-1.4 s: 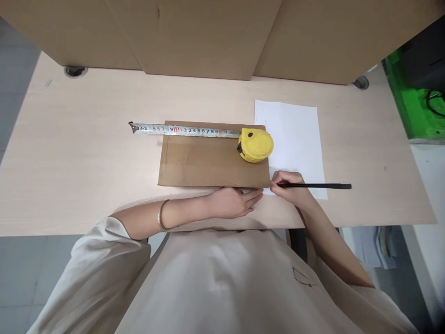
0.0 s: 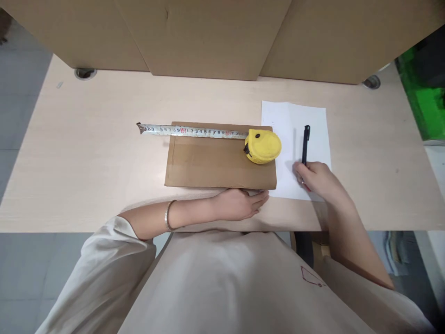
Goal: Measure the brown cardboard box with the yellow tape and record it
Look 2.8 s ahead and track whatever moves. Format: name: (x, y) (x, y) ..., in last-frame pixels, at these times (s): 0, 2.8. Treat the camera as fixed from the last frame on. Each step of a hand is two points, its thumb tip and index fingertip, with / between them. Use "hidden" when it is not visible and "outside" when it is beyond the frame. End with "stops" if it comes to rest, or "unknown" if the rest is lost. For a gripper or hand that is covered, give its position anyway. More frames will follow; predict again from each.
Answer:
yellow tape measure: (263, 146) (364, 99)
black pen: (305, 151) (320, 159)
left hand: (257, 210)/(267, 197) (193, 63)/(208, 62)

